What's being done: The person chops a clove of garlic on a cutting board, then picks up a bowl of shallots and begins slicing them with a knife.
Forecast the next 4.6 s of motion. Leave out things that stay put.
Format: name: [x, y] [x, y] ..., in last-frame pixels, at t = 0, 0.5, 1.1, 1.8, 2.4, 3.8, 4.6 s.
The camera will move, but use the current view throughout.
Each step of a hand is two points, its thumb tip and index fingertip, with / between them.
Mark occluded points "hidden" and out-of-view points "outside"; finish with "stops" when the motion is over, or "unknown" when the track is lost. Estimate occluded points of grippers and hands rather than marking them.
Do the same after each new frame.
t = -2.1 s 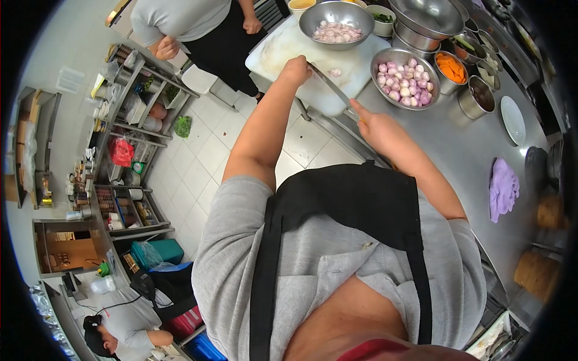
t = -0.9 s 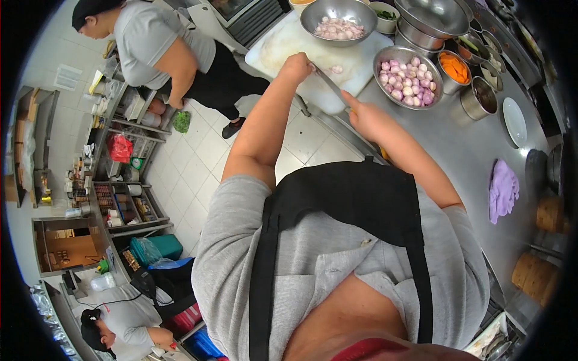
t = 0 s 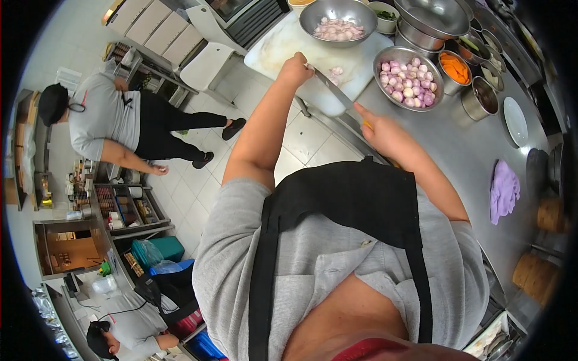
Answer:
chef's knife with yellow handle: [349, 103] [356, 99] [352, 119] [351, 111] [350, 108] [346, 98] [348, 102]
peeled pink shallot: [311, 67] [305, 72] [296, 71] [306, 74] [308, 71] [312, 69] [313, 69]
left hand: [312, 69]/[304, 62] [303, 73]/[301, 64] [298, 71]/[291, 64] [309, 66]/[308, 68] [308, 67]/[305, 68] [314, 63]/[310, 63] [312, 63]/[309, 64]

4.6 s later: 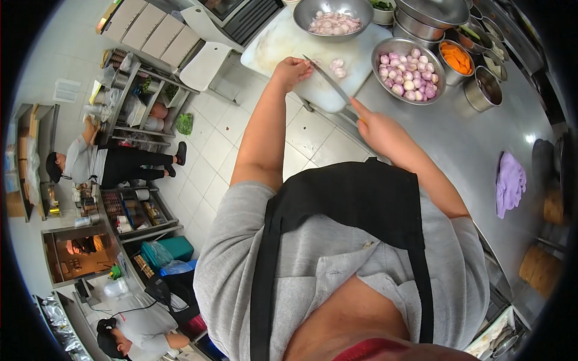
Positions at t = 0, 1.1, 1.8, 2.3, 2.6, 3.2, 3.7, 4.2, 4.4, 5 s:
chef's knife with yellow handle: [346, 98] [353, 107] [348, 112] [336, 103] [342, 112] [357, 110] [344, 110] [359, 109] [349, 112] [346, 112]
left hand: [308, 59]/[306, 60] [299, 64]/[299, 61] [308, 74]/[290, 69] [308, 74]/[288, 70] [305, 73]/[287, 70] stops
right hand: [362, 121]/[353, 95] [363, 116]/[356, 98] [362, 119]/[354, 107] [342, 104]/[337, 93] [351, 115]/[345, 102] [369, 117]/[362, 103] [354, 115]/[348, 102] [369, 115]/[363, 101] [360, 118]/[354, 104] [356, 117]/[351, 104]

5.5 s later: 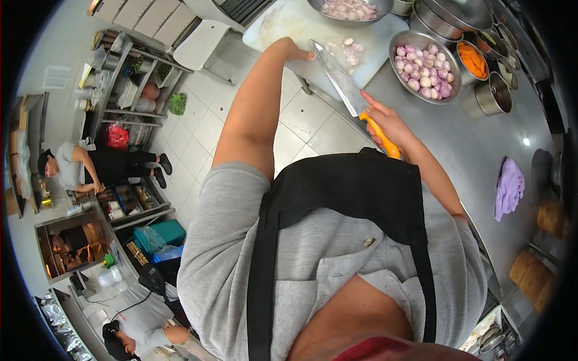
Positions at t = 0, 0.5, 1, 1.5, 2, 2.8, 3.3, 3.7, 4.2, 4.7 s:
chef's knife with yellow handle: [356, 99] [350, 96] [354, 100] [369, 107] [374, 97] [363, 103] [357, 103] [358, 106] [373, 91] [368, 91]
left hand: [317, 57]/[290, 50] [316, 57]/[290, 50] [314, 52]/[289, 50] [309, 51]/[287, 48] [315, 49]/[312, 41] [321, 59]/[298, 54] [321, 58]/[297, 54] [321, 54]/[297, 51] [309, 42]/[308, 38] [354, 74]/[367, 73]
right hand: [368, 108]/[362, 93] [361, 101]/[354, 86] [363, 100]/[355, 86] [382, 111]/[372, 93] [383, 107]/[379, 88] [375, 108]/[366, 93] [367, 108]/[359, 92] [368, 107]/[358, 91] [388, 110]/[380, 85] [388, 115]/[378, 92]

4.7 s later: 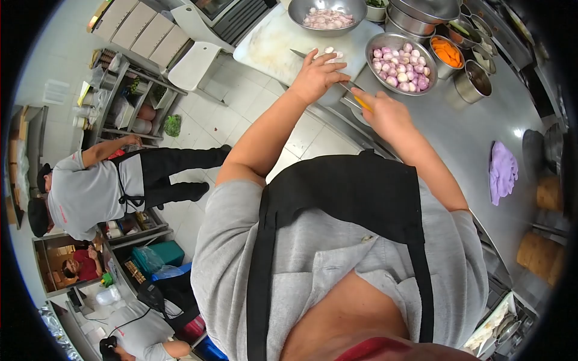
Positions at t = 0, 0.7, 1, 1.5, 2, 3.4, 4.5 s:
chef's knife with yellow handle: [348, 89] [349, 89] [362, 95] [335, 96] [324, 93] [450, 73] [351, 92]
small pile of shallot slices: [333, 56] [333, 56] [333, 56] [313, 60] [301, 48] hidden hidden
left hand: [335, 78]/[347, 75] [306, 52]/[299, 44] [307, 46]/[300, 39] [328, 59]/[309, 49] [309, 48]/[299, 42] [369, 9]/[363, 1] [310, 64]/[301, 55]
right hand: [368, 109]/[356, 89] [359, 117]/[354, 95] [374, 113]/[373, 95] [341, 108]/[342, 91] [333, 106]/[329, 86] [459, 101]/[460, 73] [367, 112]/[361, 93]

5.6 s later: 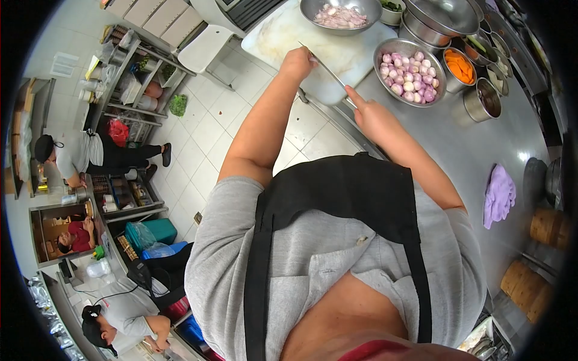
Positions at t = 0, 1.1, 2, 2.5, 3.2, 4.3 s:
chef's knife with yellow handle: [342, 85] [349, 94] stops
right hand: [359, 111]/[349, 86] [368, 120]/[359, 93] [372, 128]/[365, 100] [367, 122]/[358, 95] stops

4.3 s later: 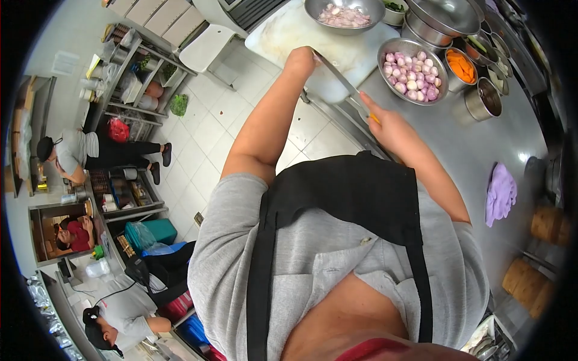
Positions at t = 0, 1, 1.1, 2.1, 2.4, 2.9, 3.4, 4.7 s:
chef's knife with yellow handle: [354, 93] [354, 93] [358, 96] [357, 97] [358, 92] [352, 102] [342, 99] [360, 95]
peeled pale shallot: [317, 60] [317, 60] [318, 60] [310, 57] [309, 62] [306, 65] [307, 65] [305, 60]
left hand: [319, 62]/[311, 57] [318, 60]/[311, 55] [320, 59]/[313, 55] [313, 59]/[306, 50] [313, 57]/[308, 57] [310, 62]/[298, 64] [312, 64]/[290, 63] [308, 63]/[291, 61]
right hand: [372, 118]/[363, 90] [362, 105]/[353, 78] [365, 106]/[357, 81] [367, 107]/[359, 82] [366, 104]/[359, 82] [362, 107]/[357, 92] [350, 102]/[344, 89] [367, 102]/[364, 86]

